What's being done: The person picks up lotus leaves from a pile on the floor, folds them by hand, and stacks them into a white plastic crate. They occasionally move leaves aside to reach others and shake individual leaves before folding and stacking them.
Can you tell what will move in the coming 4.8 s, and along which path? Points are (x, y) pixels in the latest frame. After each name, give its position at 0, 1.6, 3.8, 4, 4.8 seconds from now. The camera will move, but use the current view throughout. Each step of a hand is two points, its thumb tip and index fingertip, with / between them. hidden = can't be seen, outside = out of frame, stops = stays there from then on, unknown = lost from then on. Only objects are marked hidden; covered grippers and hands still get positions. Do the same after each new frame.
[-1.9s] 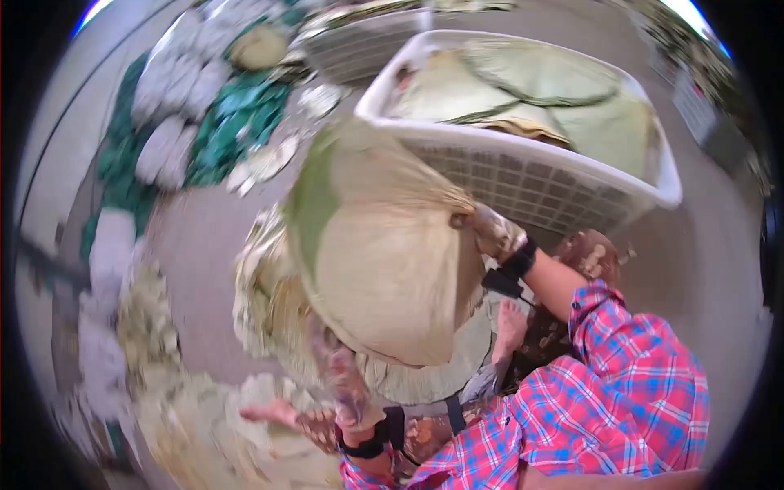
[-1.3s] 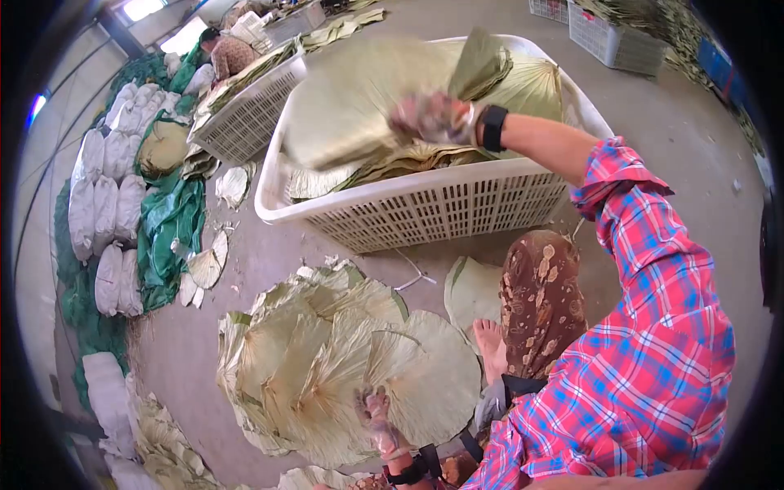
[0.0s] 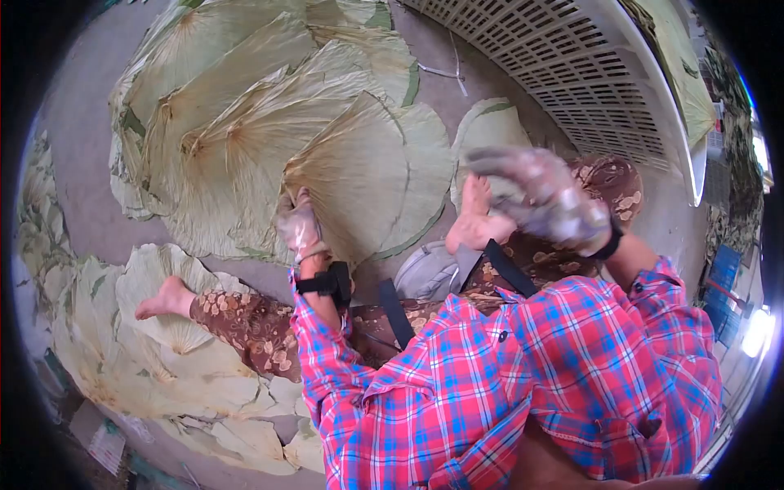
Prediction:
stack of folded lotus leaves: (365, 178) (468, 238) (481, 224) (489, 220) (480, 223)
dried lotus leaf: (429, 153) (400, 175) hidden hidden hidden
dried lotus leaf: (288, 129) (288, 129) (369, 169) (381, 162) hidden
dried lotus leaf: hidden hidden (368, 62) (368, 62) (371, 161)
left hand: (310, 185)/(310, 185) (361, 172)/(345, 169) (293, 127)/(286, 122) (294, 134)/(291, 131) (333, 161)/(325, 161)
right hand: (498, 216)/(474, 162) (496, 267)/(491, 259) (516, 270)/(506, 261) (516, 271)/(517, 261) (517, 266)/(509, 257)

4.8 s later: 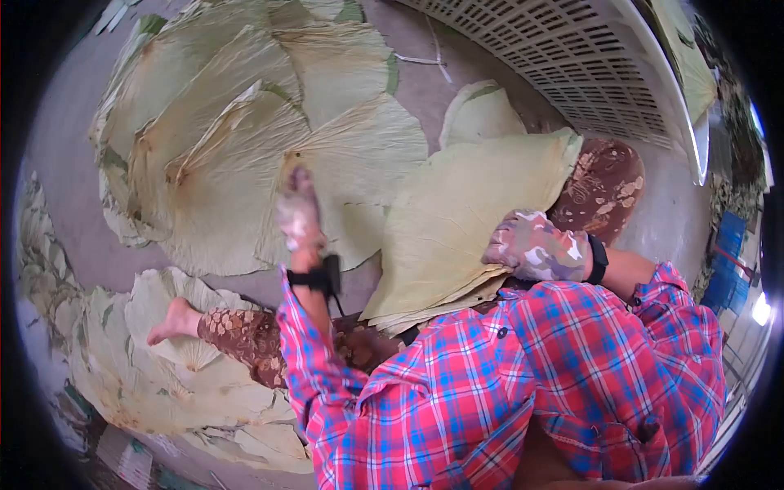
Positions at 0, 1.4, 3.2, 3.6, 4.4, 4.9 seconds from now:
stack of folded lotus leaves: (466, 227) (460, 227) (451, 210) (451, 221) (470, 78) (470, 213)
dried lotus leaf: (230, 190) (313, 179) hidden hidden hidden hidden
dried lotus leaf: hidden (204, 158) (243, 155) (282, 168) (463, 214) hidden
dried lotus leaf: hidden hidden (266, 71) (266, 71) (266, 71) (353, 175)
left hand: (316, 179)/(310, 178) (252, 187)/(245, 203) (174, 176)/(144, 188) (227, 167)/(178, 157) (410, 267)/(414, 249) (318, 182)/(303, 181)
right hand: (506, 267)/(498, 258) (530, 261)/(513, 253) (529, 271)/(518, 256) (535, 276)/(519, 261) (629, 159)/(585, 133) (534, 258)/(513, 247)

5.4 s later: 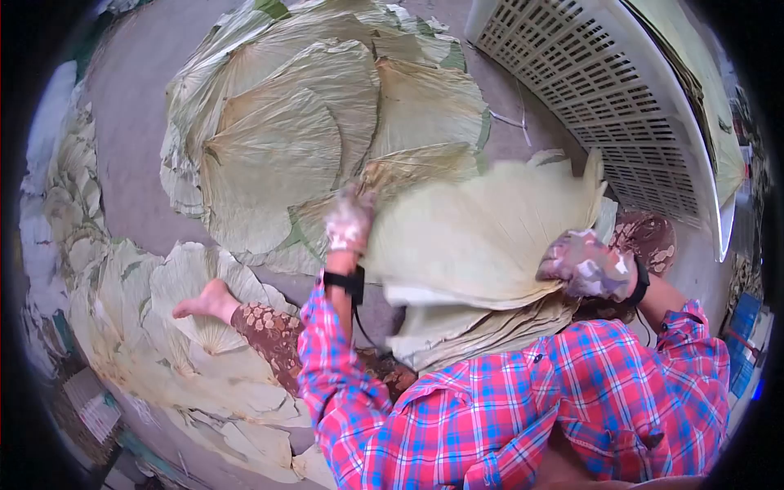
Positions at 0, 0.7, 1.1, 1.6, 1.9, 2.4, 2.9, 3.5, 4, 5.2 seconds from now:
stack of folded lotus leaves: (484, 239) (494, 226) (500, 252) (517, 257) (515, 257) (523, 255) (523, 248) (543, 243) (541, 241) (532, 246)
dried lotus leaf: (270, 171) (270, 171) (317, 186) (391, 207) (388, 209) (407, 208) (427, 192) (491, 163) (530, 229) hidden
dried lotus leaf: hidden hidden hidden hidden hidden hidden hidden (394, 159) (394, 159) (452, 165)
left hand: (380, 217)/(368, 206) (313, 204)/(309, 201) (352, 214)/(334, 207) (332, 178)/(314, 175) (319, 188)/(311, 186) (337, 218)/(324, 227) (347, 214)/(344, 207) (433, 255)/(439, 234) (528, 290)/(532, 272) (412, 198)/(407, 188)
right hand: (566, 285)/(553, 270) (546, 285)/(536, 272) (560, 311)/(551, 299) (561, 310)/(551, 298) (557, 311)/(547, 298) (555, 304)/(548, 293) (555, 308)/(548, 294) (557, 305)/(547, 293) (557, 305)/(553, 291) (560, 305)/(546, 290)

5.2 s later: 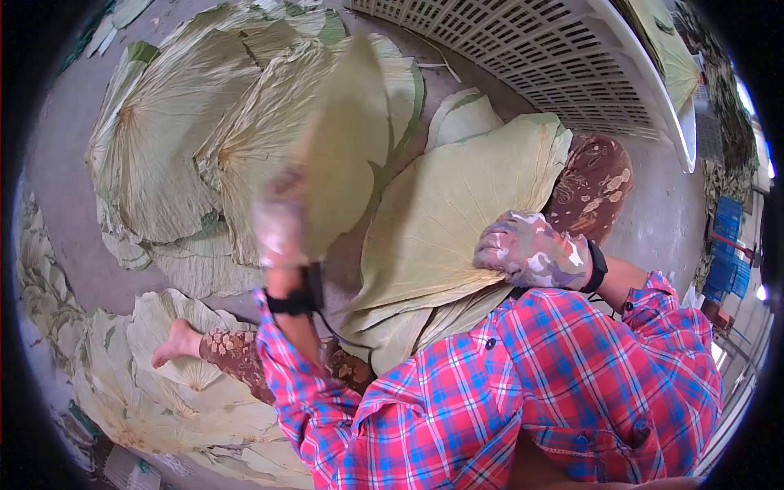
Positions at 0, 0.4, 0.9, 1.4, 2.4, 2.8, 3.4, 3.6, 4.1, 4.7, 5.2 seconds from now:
stack of folded lotus leaves: (459, 214) (475, 208) (465, 209) (449, 210) hidden outside outside outside outside (470, 4) (493, 21)
dried lotus leaf: (343, 147) (441, 208) hidden hidden hidden hidden hidden hidden hidden hidden hidden
green-edged lotus leaf: (257, 153) (257, 153) (389, 161) hidden hidden hidden hidden hidden hidden hidden hidden
dried lotus leaf: hidden hidden (274, 146) (299, 174) hidden hidden hidden hidden hidden hidden hidden
dried lotus leaf: hidden hidden hidden hidden (295, 177) (295, 177) (295, 177) (295, 177) (295, 177) (295, 177) (306, 160)
left hand: (312, 195)/(306, 185) (462, 278)/(462, 242) (321, 201)/(322, 196) (252, 193)/(250, 197) (174, 336)/(164, 359) (166, 338)/(155, 360) (166, 341)/(152, 362) (165, 342)/(151, 361) (166, 342)/(150, 359) (198, 267)/(175, 268) (245, 194)/(230, 197)
right hand: (508, 276)/(487, 262) (497, 267)/(476, 258) (497, 274)/(494, 263) (497, 268)/(476, 250) (670, 56)/(656, 36) (627, 28)/(616, 25) (645, 44)/(632, 42) (643, 45)/(632, 39) (619, 36)/(606, 20) (583, 34)/(591, 16) (593, 59)/(603, 29)

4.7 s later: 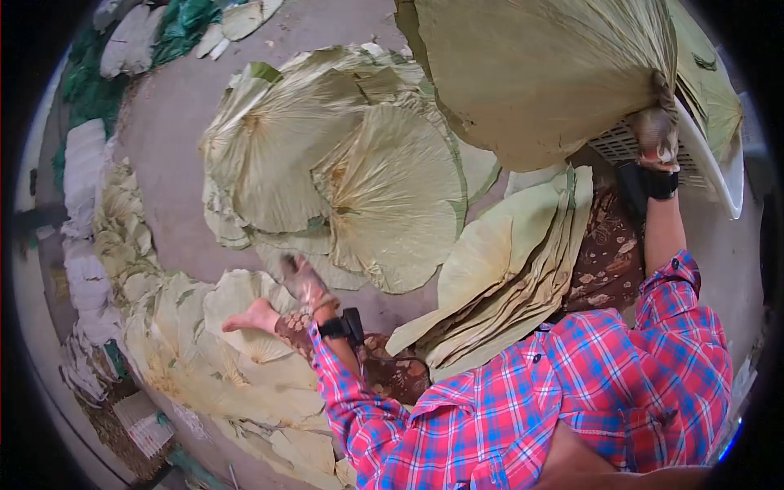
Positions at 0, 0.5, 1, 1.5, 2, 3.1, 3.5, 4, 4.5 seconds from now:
stack of folded lotus leaves: (539, 71) (555, 88) (516, 232) (522, 241) (599, 89) (584, 206) (555, 217) (505, 160) (540, 64)
dried lotus leaf: (394, 202) (409, 196) (412, 187) (417, 203) (542, 229) hidden hidden hidden hidden
dried lotus leaf: hidden hidden hidden hidden (410, 173) (510, 191) (519, 221) hidden hidden
green-edged lotus leaf: hidden hidden hidden hidden hidden (424, 173) (424, 173) (422, 180) (437, 158)
left hand: (302, 260)/(282, 255) (354, 213)/(342, 213) (355, 218)/(347, 205) (365, 214)/(351, 207) (441, 243)/(425, 234) (499, 267)/(504, 250) (529, 264)/(526, 247) (368, 192)/(359, 187) (380, 154)/(355, 147)
right hand: (634, 91)/(640, 71) (638, 116)/(644, 84) (555, 285)/(543, 274) (576, 284)/(558, 266) (668, 126)/(672, 100) (562, 276)/(554, 268) (558, 271)/(545, 263) (622, 139)/(594, 130) (638, 117)/(637, 98)

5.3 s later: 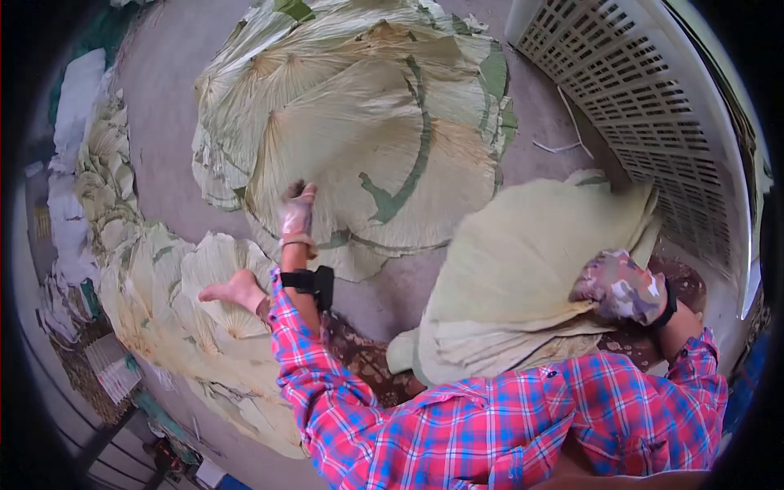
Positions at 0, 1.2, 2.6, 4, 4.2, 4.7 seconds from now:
stack of folded lotus leaves: (533, 257) (544, 270) (548, 246) (554, 239) (558, 241) (550, 241)
green-patched lotus leaf: (343, 165) (375, 196) hidden hidden hidden hidden
dried lotus leaf: (459, 171) (459, 171) (429, 188) hidden hidden hidden
dried lotus leaf: hidden hidden hidden (395, 161) (382, 217) (412, 194)
left hand: (314, 185)/(305, 182) (308, 219)/(298, 218) (437, 171)/(428, 150) (339, 136)/(306, 131) (324, 204)/(306, 204) (355, 175)/(343, 167)
right hand: (590, 312)/(578, 293) (591, 300)/(580, 287) (581, 296)/(575, 287) (598, 310)/(583, 294) (597, 305)/(586, 290) (586, 296)/(579, 278)

